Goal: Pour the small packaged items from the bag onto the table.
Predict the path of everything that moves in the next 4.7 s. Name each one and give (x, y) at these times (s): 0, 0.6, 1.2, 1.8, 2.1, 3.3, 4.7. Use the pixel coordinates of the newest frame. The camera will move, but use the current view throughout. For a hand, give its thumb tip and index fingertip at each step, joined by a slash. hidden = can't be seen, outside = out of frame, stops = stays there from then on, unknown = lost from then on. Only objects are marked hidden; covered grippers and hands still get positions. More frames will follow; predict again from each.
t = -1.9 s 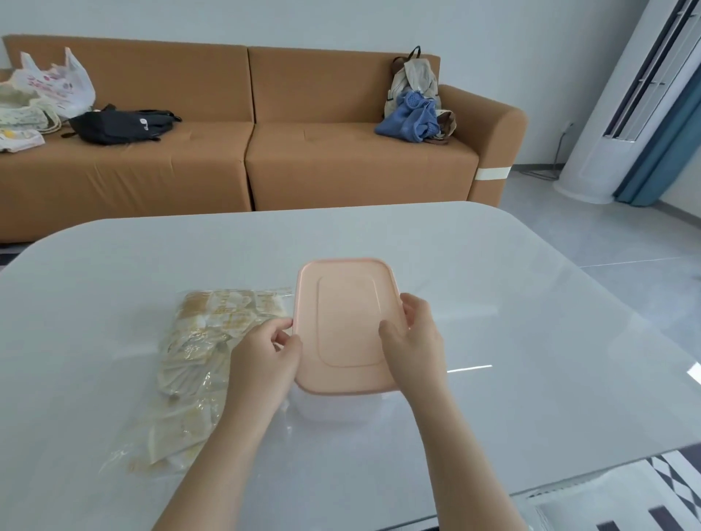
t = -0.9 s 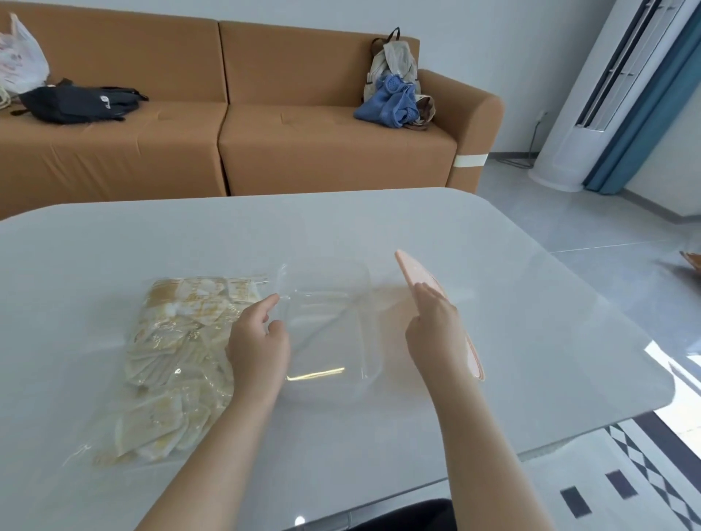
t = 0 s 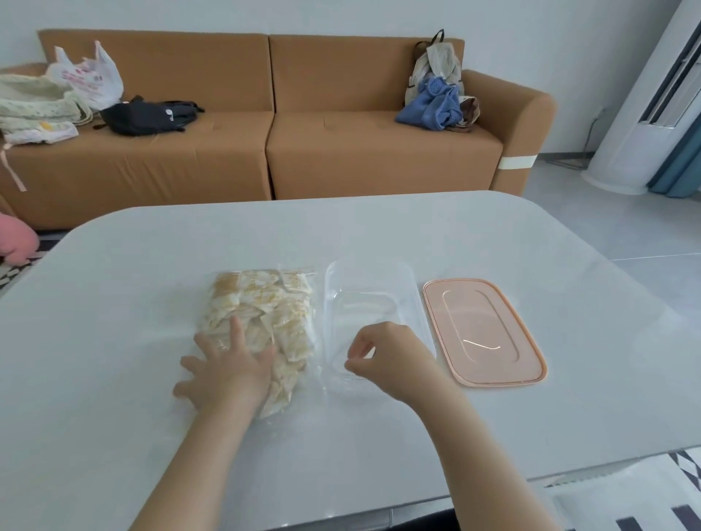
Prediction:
clear plastic box: (376, 321) (402, 306) stops
clear printed plastic bag: (259, 337) (287, 315) (283, 314) (283, 314) (285, 315) (287, 308) (296, 230)
pile of white and yellow packets: (260, 335) (286, 311) (281, 310) (280, 309) (281, 311) (283, 305) (290, 302)
left hand: (268, 338)/(228, 315) (308, 396)/(304, 338) (283, 364)/(282, 377) (284, 364)/(283, 375) (276, 378)/(280, 374) (256, 298)/(249, 295) (279, 302)/(264, 291)
right hand: (353, 361)/(352, 359) (356, 335)/(355, 332) (310, 375)/(306, 387) (313, 385)/(306, 384) (320, 381)/(307, 385) (320, 299)/(329, 294) (319, 312)/(337, 283)

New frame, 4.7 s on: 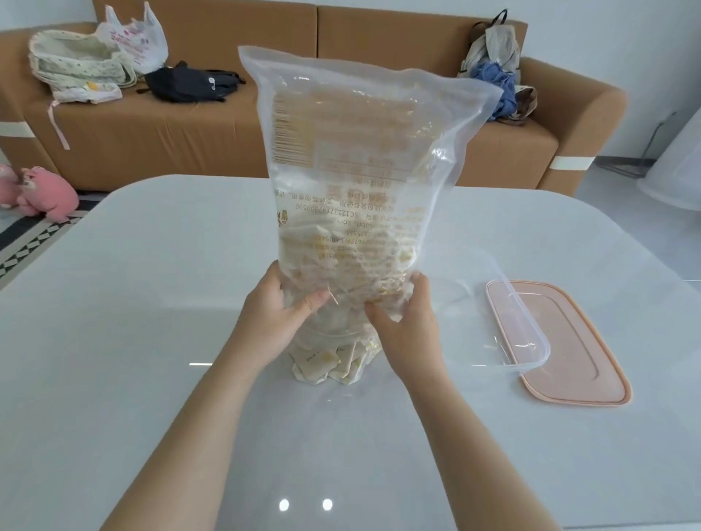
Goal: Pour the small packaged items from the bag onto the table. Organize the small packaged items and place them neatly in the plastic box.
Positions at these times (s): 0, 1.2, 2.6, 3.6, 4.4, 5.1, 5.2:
clear printed plastic bag: (353, 214) (355, 202) (373, 153) hidden hidden hidden hidden
pile of white and yellow packets: (343, 293) (341, 314) (339, 356) stops
small stack of white and yellow packets: hidden hidden hidden hidden (366, 309) (346, 288) (349, 290)
left hand: (327, 290)/(311, 277) (329, 297)/(308, 261) (327, 259)/(270, 203) (335, 293)/(334, 276) (298, 294)/(296, 318) (306, 284)/(310, 282) (320, 284)/(321, 282)
right hand: (367, 306)/(391, 277) (368, 292)/(400, 265) (428, 277)/(419, 267) (526, 232)/(516, 240) (369, 333)/(368, 289) (378, 301)/(381, 277) (373, 305)/(361, 294)

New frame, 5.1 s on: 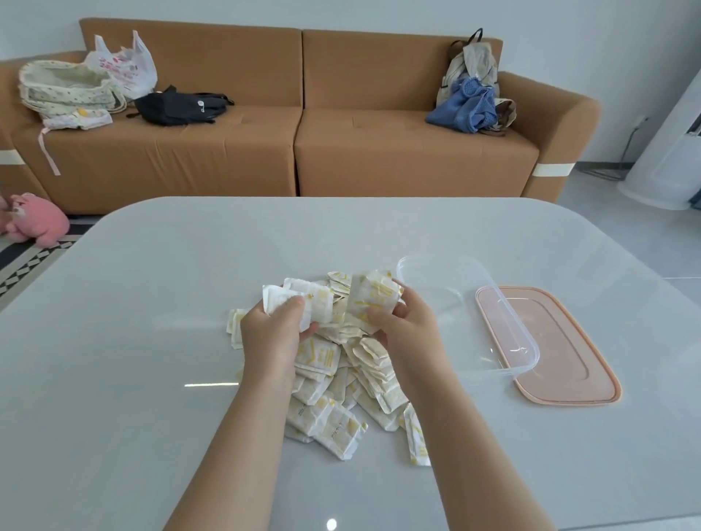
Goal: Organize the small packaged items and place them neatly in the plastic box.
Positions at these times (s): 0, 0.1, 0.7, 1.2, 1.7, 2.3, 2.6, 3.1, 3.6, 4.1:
small stack of white and yellow packets: (337, 302) (340, 304) (349, 322) (380, 306) (359, 298) (359, 300) (363, 299) (349, 297) (354, 313) (353, 315)
left hand: (298, 300)/(301, 298) (311, 300)/(313, 298) (341, 301)/(343, 292) (339, 333)/(336, 303) (314, 296)/(303, 303) (316, 301)/(334, 307) (345, 293)/(350, 295) (317, 288)/(324, 294) (330, 294)/(339, 313) (329, 318)/(349, 287)
right hand: (369, 314)/(371, 290) (364, 318)/(352, 308) (360, 313)/(345, 319) (386, 313)/(374, 305) (375, 307)/(362, 300) (374, 302)/(364, 300) (369, 304)/(360, 305) (367, 293)/(366, 305) (354, 307)/(353, 323) (366, 319)/(368, 326)

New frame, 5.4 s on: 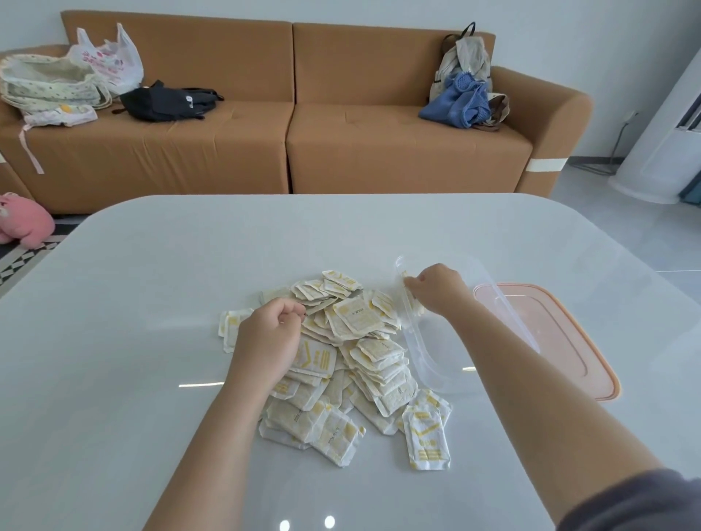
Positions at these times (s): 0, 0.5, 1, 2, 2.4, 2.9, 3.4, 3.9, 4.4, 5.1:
thick stack of white and yellow packets: hidden hidden hidden (343, 341) (330, 303) (325, 314) (335, 306) (336, 311) (337, 321) (341, 324)
left hand: (287, 317)/(309, 311) (294, 326)/(315, 321) (322, 409)/(304, 354) (319, 332)/(329, 319) (303, 288)/(310, 302) (319, 304)/(310, 299) (335, 294)/(330, 292) (317, 295)/(321, 300) (326, 310)/(329, 313) (321, 311)/(325, 316)
right hand: (413, 281)/(426, 295) (410, 282)/(400, 272) (390, 390)/(386, 362) (385, 343)/(367, 336) (363, 304)/(354, 300) (363, 330)/(362, 305) (358, 311)/(366, 310) (368, 308)/(368, 304) (359, 310)/(352, 307) (357, 315)/(349, 310)

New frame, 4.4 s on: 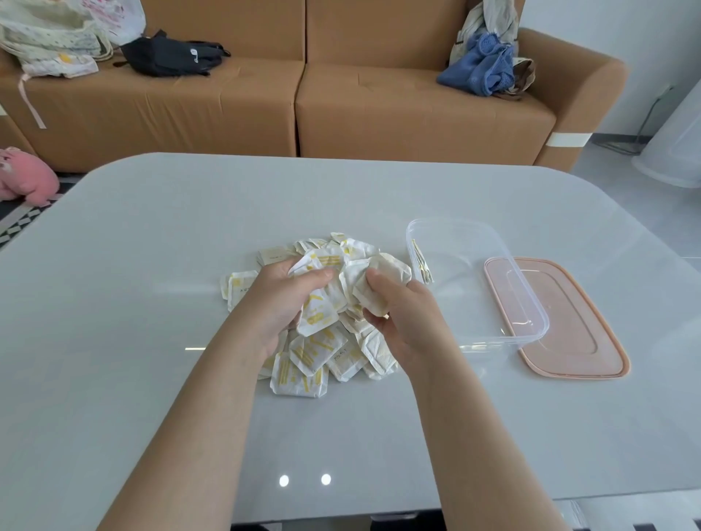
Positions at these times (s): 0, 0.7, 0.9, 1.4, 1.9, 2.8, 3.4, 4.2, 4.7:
thick stack of white and yellow packets: (344, 285) (348, 288) (352, 287) (363, 275) (347, 291) (358, 279) (361, 282) (353, 284) (355, 278)
left hand: (332, 273)/(336, 276) (328, 274)/(332, 278) (318, 270)/(323, 276) (304, 262)/(299, 275) (307, 253)/(310, 259) (304, 258)/(324, 269) (333, 260)/(342, 277) (327, 253)/(336, 273) (337, 264)/(346, 273)
right hand: (367, 274)/(359, 271) (365, 280)/(356, 275) (370, 279)/(366, 273) (383, 261)/(377, 259) (361, 288)/(347, 287) (387, 277)/(379, 270) (373, 273)/(369, 265) (360, 278)/(354, 271) (362, 273)/(359, 271)

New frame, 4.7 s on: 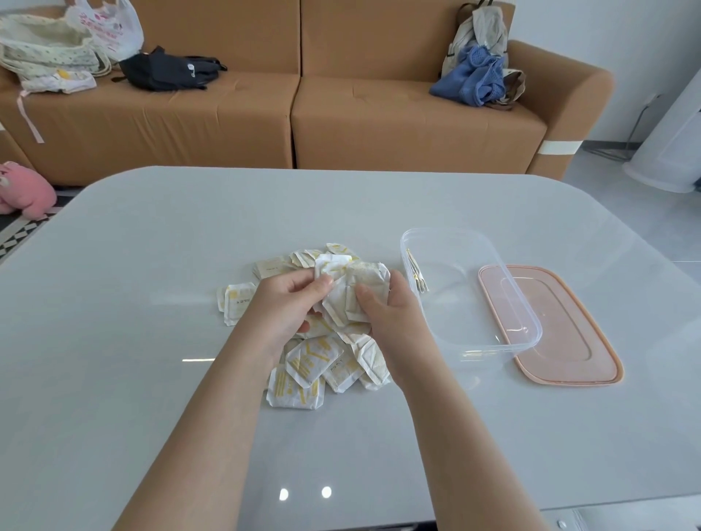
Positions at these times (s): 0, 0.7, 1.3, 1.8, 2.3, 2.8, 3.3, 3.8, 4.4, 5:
thick stack of white and yellow packets: (349, 289) (358, 289) (336, 298) (327, 305) (330, 304) (447, 254) (424, 272) (428, 271) (434, 271) (434, 271)
left hand: (332, 276)/(341, 285) (341, 289)/(331, 307) (331, 306)/(334, 292) (322, 308)/(315, 315) (327, 306)/(329, 298) (321, 294)/(325, 284) (314, 290)/(324, 285) (299, 268)/(299, 251) (322, 272)/(322, 266) (306, 288)/(302, 271)
right hand: (357, 284)/(354, 282) (357, 304)/(347, 297) (344, 309)/(329, 296) (344, 304)/(339, 304) (340, 307)/(347, 315) (462, 242)/(465, 256) (433, 266)/(436, 275) (385, 245)/(373, 218) (371, 266)/(355, 260) (359, 293)/(383, 266)

